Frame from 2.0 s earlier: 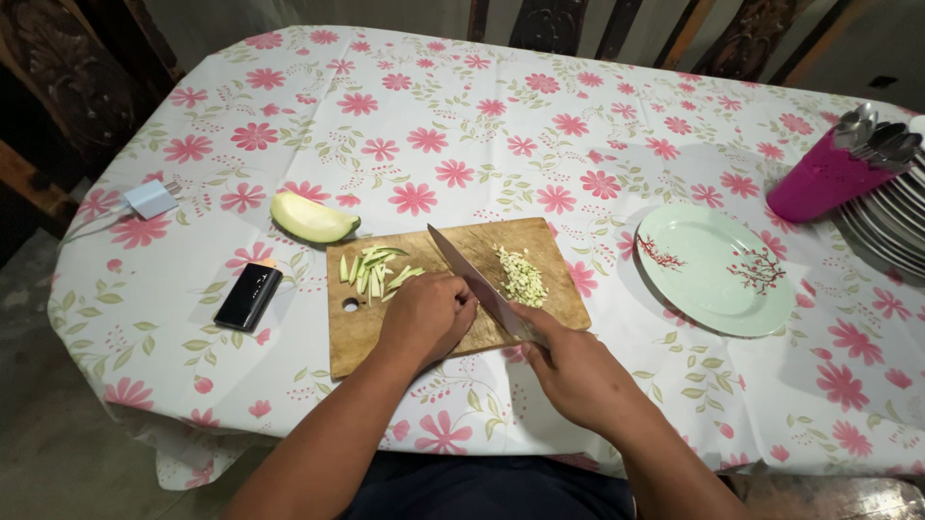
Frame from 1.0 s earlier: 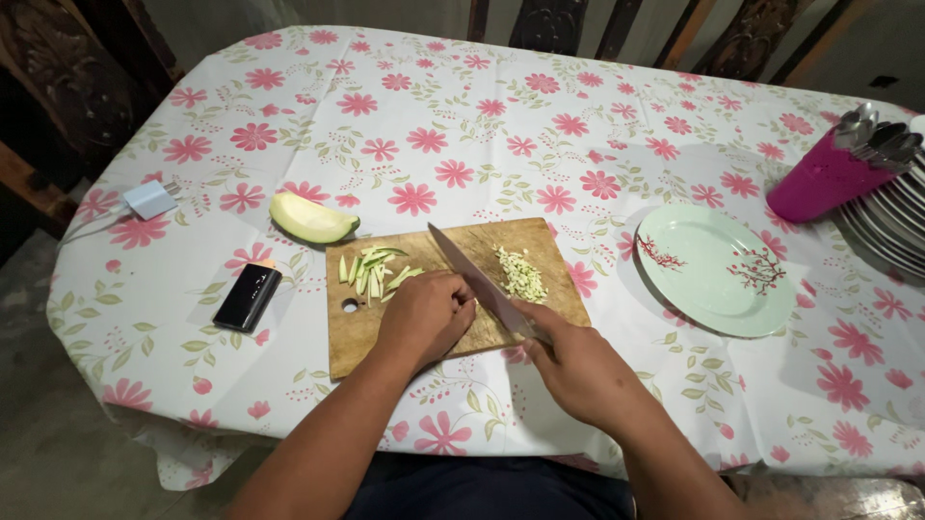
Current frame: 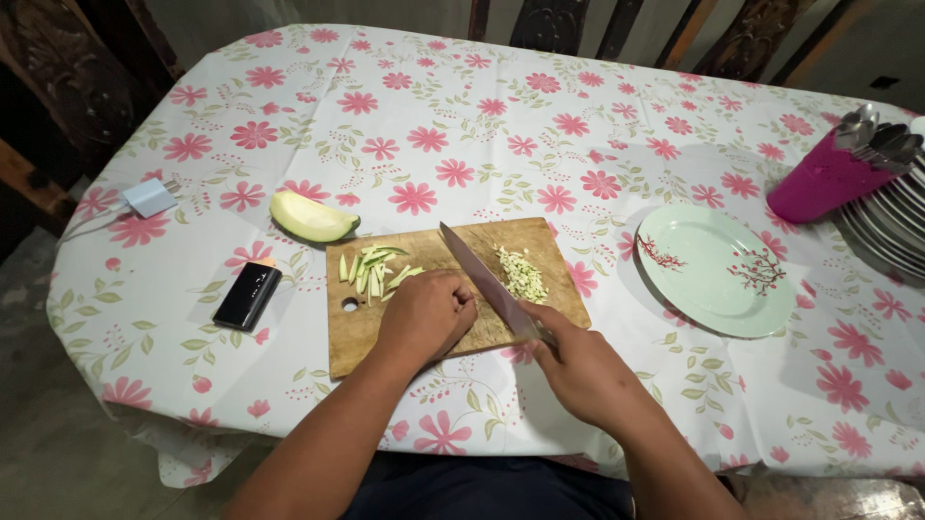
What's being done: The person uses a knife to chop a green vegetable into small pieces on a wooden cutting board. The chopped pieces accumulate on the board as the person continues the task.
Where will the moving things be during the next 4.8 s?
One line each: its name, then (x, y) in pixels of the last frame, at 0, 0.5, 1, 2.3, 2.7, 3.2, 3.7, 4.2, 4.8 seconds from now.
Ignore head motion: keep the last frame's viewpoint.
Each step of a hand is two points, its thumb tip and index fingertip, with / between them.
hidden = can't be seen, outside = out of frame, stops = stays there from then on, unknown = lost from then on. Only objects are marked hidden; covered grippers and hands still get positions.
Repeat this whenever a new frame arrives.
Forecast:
large kitchen knife: (491, 286) (483, 292) (472, 279) (471, 283) (508, 263) (501, 285) stops
bunch of green vegetable strips: (382, 254) (382, 254) (382, 254) (382, 254) (382, 254) (385, 258) (393, 253) (401, 256) hidden
left hand: (472, 303)/(461, 303) (472, 303)/(461, 305) (472, 302)/(461, 303) (471, 304)/(457, 303) (473, 300)/(464, 298) (392, 254)/(395, 246) (390, 266)/(387, 238) (406, 259)/(402, 253) (462, 299)/(463, 291)
right hand: (532, 347)/(527, 305) (522, 351)/(509, 301) (508, 344)/(505, 297) (513, 348)/(507, 304) (549, 323)/(543, 282) (546, 337)/(535, 297) stops

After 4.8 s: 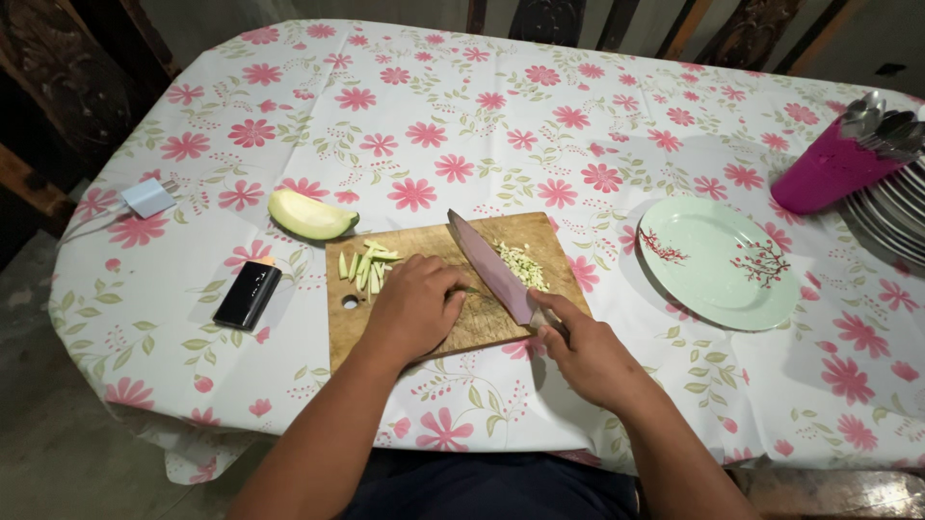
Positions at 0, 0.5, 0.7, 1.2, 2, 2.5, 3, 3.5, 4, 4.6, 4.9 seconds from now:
large kitchen knife: (500, 277) (493, 284) (487, 286) (484, 276) (485, 284) (488, 279) (485, 285) (477, 274) (490, 284) (477, 276) (483, 279)
right hand: (543, 329)/(536, 294) (532, 341)/(530, 300) (528, 345)/(520, 296) (519, 329)/(515, 289) (526, 341)/(517, 296) (531, 333)/(522, 292) (524, 339)/(517, 297) (515, 327)/(510, 290) (533, 339)/(525, 297) (516, 330)/(507, 288) (524, 329)/(519, 291)

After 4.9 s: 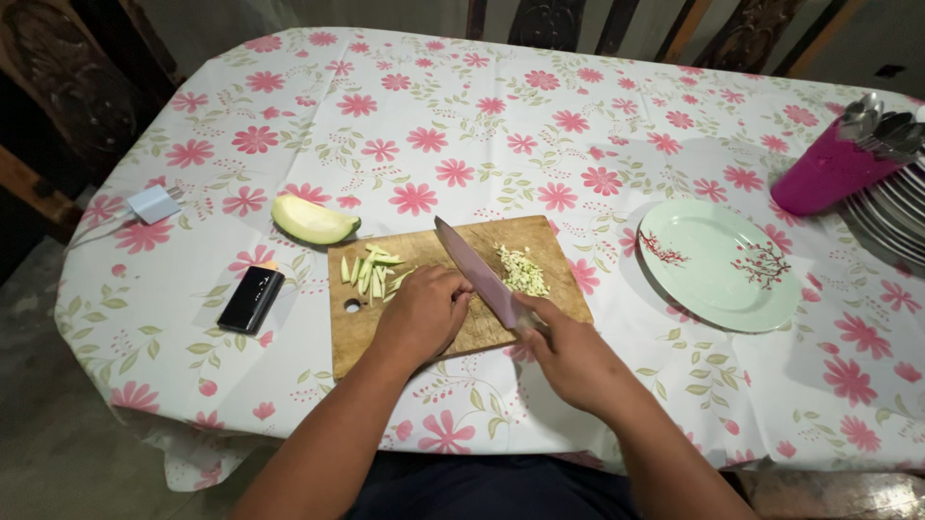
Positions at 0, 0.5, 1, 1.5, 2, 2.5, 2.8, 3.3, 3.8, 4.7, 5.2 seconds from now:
right hand: (526, 331)/(521, 294) (527, 349)/(523, 306) (509, 331)/(505, 292) (534, 340)/(530, 300) (523, 343)/(515, 298) (519, 337)/(511, 290) (543, 344)/(536, 301) (528, 352)/(516, 303) (527, 350)/(515, 300) (531, 342)/(529, 298) (522, 349)/(512, 299)

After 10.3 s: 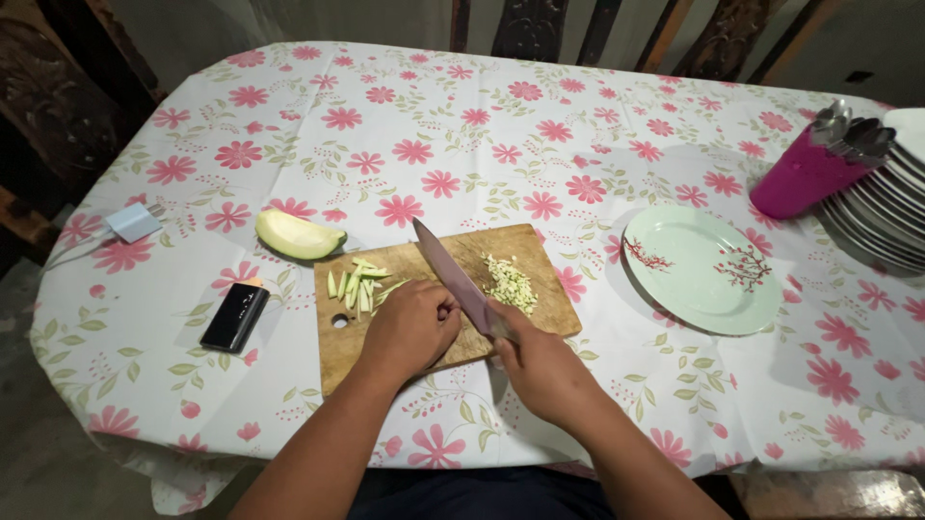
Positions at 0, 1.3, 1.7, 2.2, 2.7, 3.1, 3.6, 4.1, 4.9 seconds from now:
large kitchen knife: (462, 286) (467, 294) (467, 299) (467, 298) (468, 296) (469, 302) (482, 289) stops
bunch of pale green vegetable strips: (371, 269) (371, 269) (371, 269) (371, 269) (371, 269) (371, 269) (378, 272) (409, 278) hidden
left hand: (457, 313)/(448, 314) (457, 313)/(446, 314) (455, 310)/(446, 316) (454, 311)/(445, 316) (455, 309)/(443, 315) (439, 311)/(430, 308) (375, 281)/(380, 268) (417, 280)/(417, 270) (453, 313)/(455, 307)
right hand: (499, 343)/(493, 298) (505, 343)/(497, 302) (508, 351)/(496, 307) (506, 351)/(498, 310) (510, 350)/(503, 307) (504, 358)/(504, 320) (521, 341)/(516, 301) stops

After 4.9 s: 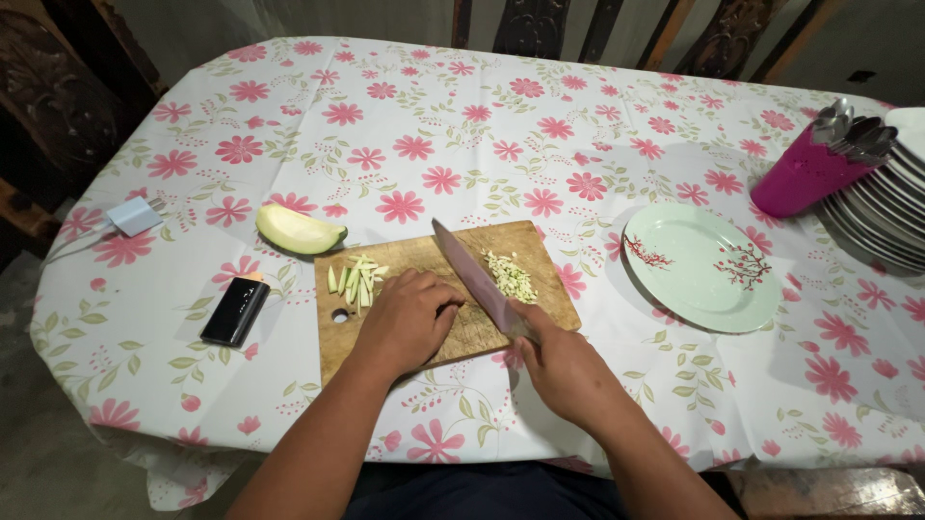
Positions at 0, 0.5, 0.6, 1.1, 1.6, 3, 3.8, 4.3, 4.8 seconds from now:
large kitchen knife: (483, 286) (475, 294) (474, 293) (482, 290) (474, 296) (462, 284) (474, 295) (464, 287) (483, 289)
right hand: (519, 340)/(516, 299) (516, 350)/(504, 304) (516, 348)/(504, 305) (524, 346)/(518, 306) (521, 354)/(508, 305) (504, 345)/(494, 296) (518, 353)/(504, 299) (502, 348)/(493, 293) (524, 346)/(518, 299)

